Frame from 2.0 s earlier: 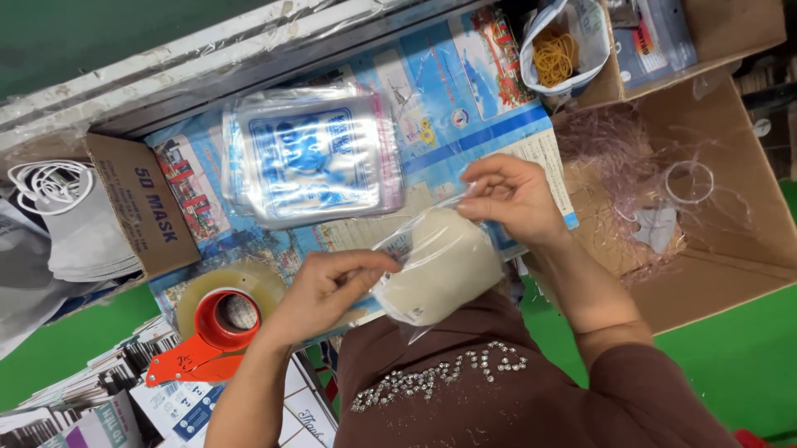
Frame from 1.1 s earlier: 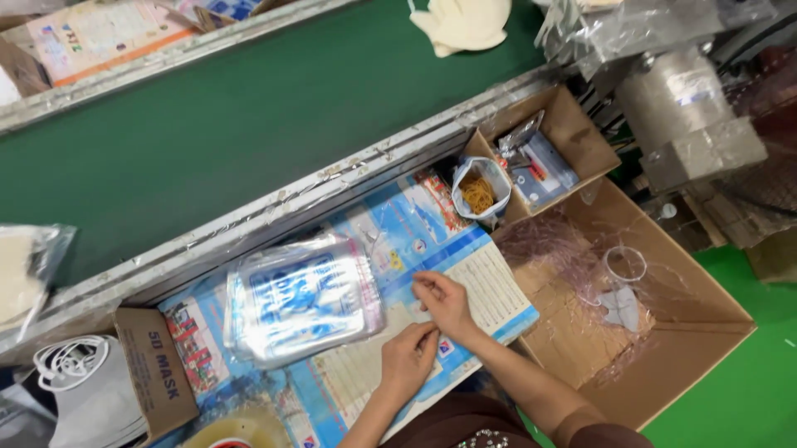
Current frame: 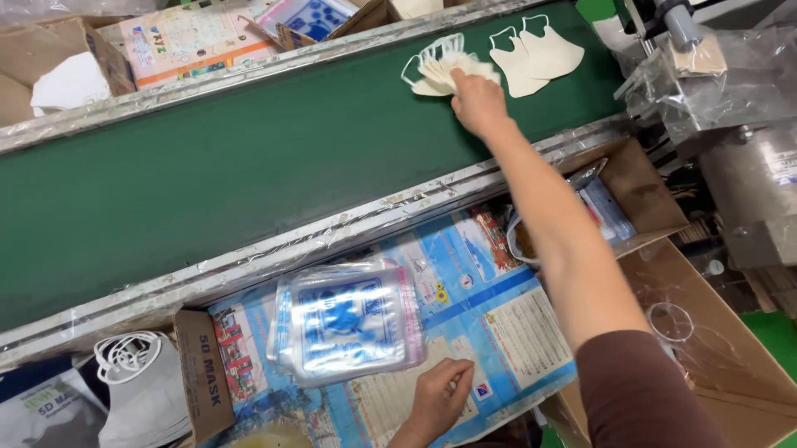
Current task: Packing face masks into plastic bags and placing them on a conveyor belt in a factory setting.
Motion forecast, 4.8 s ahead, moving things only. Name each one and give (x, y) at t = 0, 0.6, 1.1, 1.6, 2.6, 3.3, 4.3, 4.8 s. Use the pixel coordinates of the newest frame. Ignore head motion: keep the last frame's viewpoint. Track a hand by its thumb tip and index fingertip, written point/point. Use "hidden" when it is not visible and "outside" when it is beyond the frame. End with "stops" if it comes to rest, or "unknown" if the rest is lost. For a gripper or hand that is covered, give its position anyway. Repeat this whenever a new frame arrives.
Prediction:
stack of cream face masks: (451, 71) (403, 381) (548, 360) (417, 408) (439, 412) (457, 420) (446, 347) (466, 408)
clear plastic bag: hidden hidden hidden hidden hidden hidden (404, 388) (423, 396)
left hand: (471, 372)/(471, 366) (400, 404)/(387, 382) (309, 423)/(396, 392) (430, 426)/(419, 393) (434, 421)/(425, 383) (433, 419)/(432, 383) (416, 391)/(413, 374) (472, 438)/(467, 408)
right hand: (457, 100)/(457, 78) (455, 402)/(435, 334) (465, 392)/(459, 371) (435, 415)/(423, 369) (446, 409)/(436, 368) (444, 392)/(430, 369) (429, 385)/(423, 366) (455, 441)/(443, 411)

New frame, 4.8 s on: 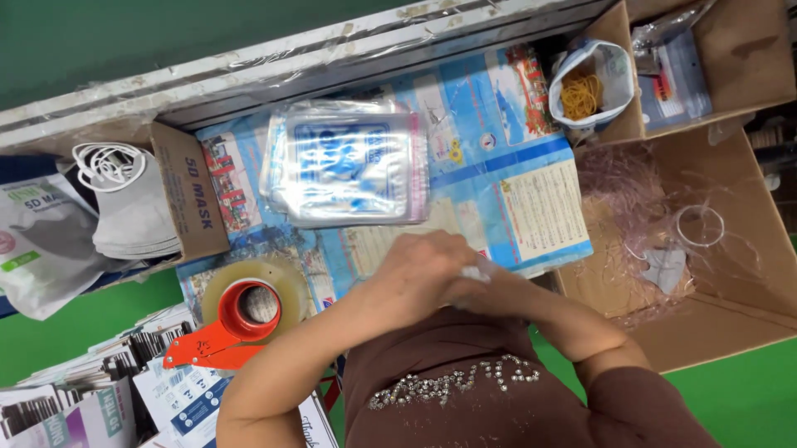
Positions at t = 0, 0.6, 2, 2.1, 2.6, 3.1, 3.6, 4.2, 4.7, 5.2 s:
stack of cream face masks: (471, 271) (441, 257) (433, 286) (431, 283) (435, 292) (440, 284) (434, 258) (464, 296) (465, 304) (275, 72)
clear plastic bag: (427, 252) (448, 266) (428, 270) (426, 268) (430, 275) (435, 272) (432, 252) (462, 283) (462, 300) (270, 72)
left hand: (472, 300)/(474, 272) (458, 270)/(445, 246) (436, 264)/(431, 235) (431, 261)/(423, 221) (439, 279)/(419, 220) (430, 263)/(409, 205) (415, 240)/(418, 200) (435, 258)/(447, 224) (388, 276)/(408, 277) (241, 135)/(221, 122)
right hand: (449, 298)/(442, 270) (463, 270)/(454, 266) (446, 257)/(437, 243) (443, 259)/(429, 242) (441, 268)/(412, 239) (427, 226)/(416, 202) (636, 227)/(630, 227) (499, 239)/(486, 224) (519, 241)/(509, 242) (515, 96)/(515, 75)

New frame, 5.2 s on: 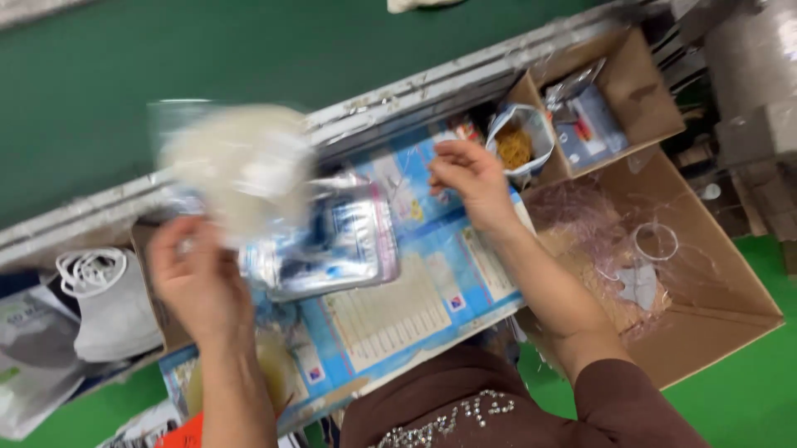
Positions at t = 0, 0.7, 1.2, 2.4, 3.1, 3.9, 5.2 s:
stack of cream face masks: (239, 168) outside outside hidden hidden hidden hidden
clear plastic bag: (234, 168) outside outside hidden hidden hidden hidden
stack of cream face masks: (421, 4) outside (351, 259) (388, 332) (376, 301) (411, 344) (420, 316)
left hand: (206, 227)/(188, 219) (378, 277)/(379, 263) (351, 277)/(342, 256) (405, 359)/(389, 321) (381, 335)/(379, 317) (395, 332)/(399, 312) (401, 335)/(392, 311)
right hand: (442, 160)/(439, 144) outside (398, 297)/(379, 239) (403, 334)/(399, 294) (412, 318)/(410, 269) (409, 328)/(394, 285) (406, 343)/(396, 323)

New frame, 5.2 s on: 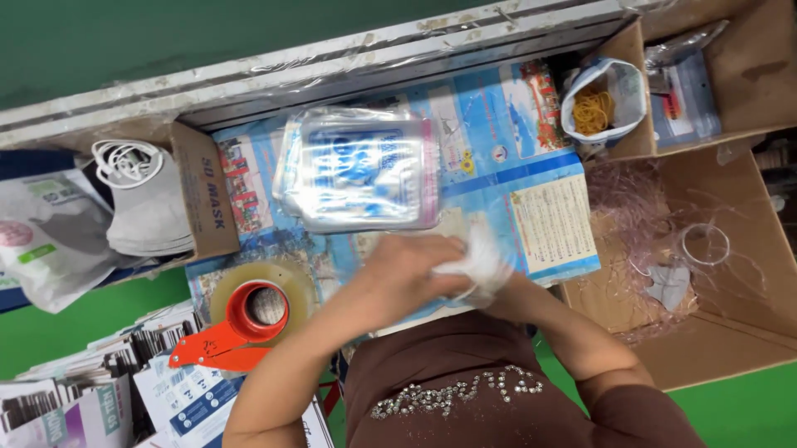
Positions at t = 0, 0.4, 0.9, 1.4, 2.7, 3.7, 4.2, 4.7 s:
stack of cream face masks: (479, 268) (470, 259) (493, 257) (484, 309) (505, 294) (294, 63) outside outside
clear plastic bag: (463, 268) (472, 265) (485, 247) (478, 293) (501, 279) (286, 68) hidden hidden
left hand: (458, 284)/(452, 257) (464, 278)/(454, 240) (459, 272)/(450, 242) (442, 259)/(438, 210) (436, 261)/(448, 231) (262, 132)/(247, 112) (498, 243)/(503, 234) (496, 240)/(500, 232)
right hand: (449, 292)/(442, 270) (482, 276)/(469, 254) (500, 212)/(507, 201) (449, 229)/(448, 208) (502, 249)/(489, 230) (524, 186)/(523, 172) (499, 182)/(499, 171) (499, 183)/(501, 174)

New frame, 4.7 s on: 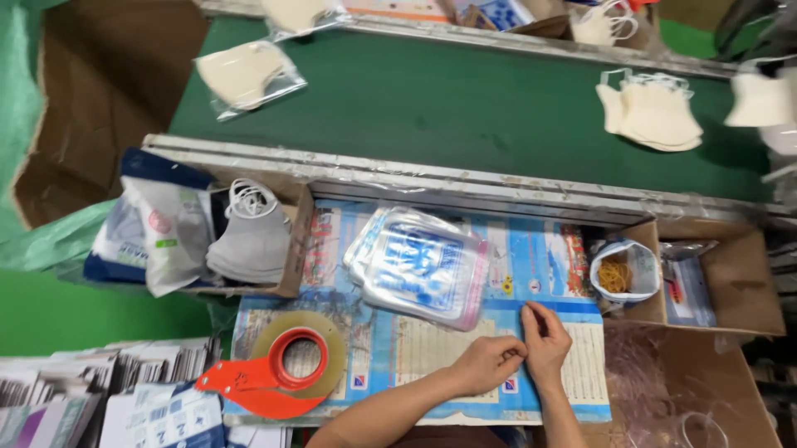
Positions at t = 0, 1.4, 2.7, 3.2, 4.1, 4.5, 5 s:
stack of cream face masks: (651, 113) (562, 191) (487, 340) (482, 344) (502, 361) (506, 382) (512, 376)
left hand: (519, 360)/(523, 353) (520, 358)/(504, 297) (465, 388)/(464, 349) (450, 385)/(454, 358) (464, 393)/(473, 350) (475, 405)/(488, 375) (483, 390)/(500, 365)
right hand: (525, 310)/(528, 302) (584, 216)/(578, 193) (480, 381)/(494, 328) (539, 348)/(542, 333) (472, 388)/(480, 344) (478, 391)/(481, 355) (483, 389)/(480, 356)

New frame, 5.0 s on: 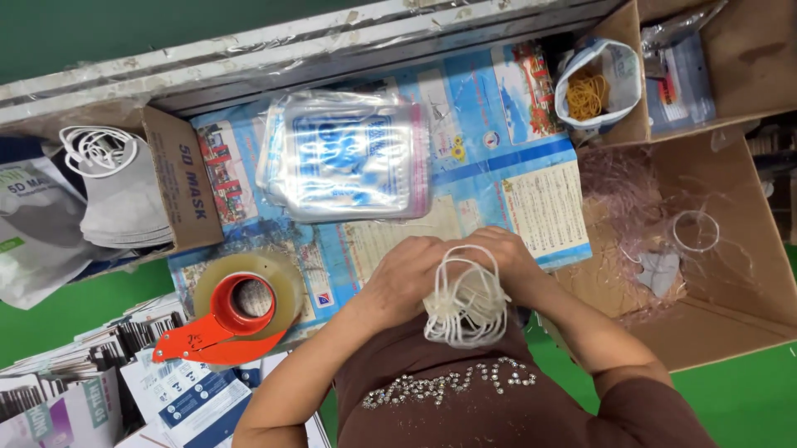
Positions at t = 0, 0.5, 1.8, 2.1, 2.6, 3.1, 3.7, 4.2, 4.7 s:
stack of cream face masks: (467, 299) (494, 184) (455, 266) (444, 272) (436, 268) (454, 311) (445, 289) (472, 291) (468, 317)
clear plastic bag: hidden (358, 158) (445, 273) (442, 255) (434, 251) (449, 292) (438, 276) (472, 275) (464, 314)
left hand: (453, 283)/(467, 256) (400, 202)/(400, 183) (472, 292)/(471, 265) (459, 270)/(449, 230) (433, 249)/(432, 232) (438, 273)/(419, 203) (422, 264)/(422, 213) (437, 250)/(452, 219) (406, 275)/(428, 262)
right hand: (457, 274)/(448, 242) (461, 204)/(460, 185) (435, 279)/(428, 244) (458, 268)/(451, 256) (458, 246)/(460, 231) (433, 226)/(426, 202) (780, 205)/(758, 216) (612, 228)/(609, 221) (503, 261)/(495, 255)

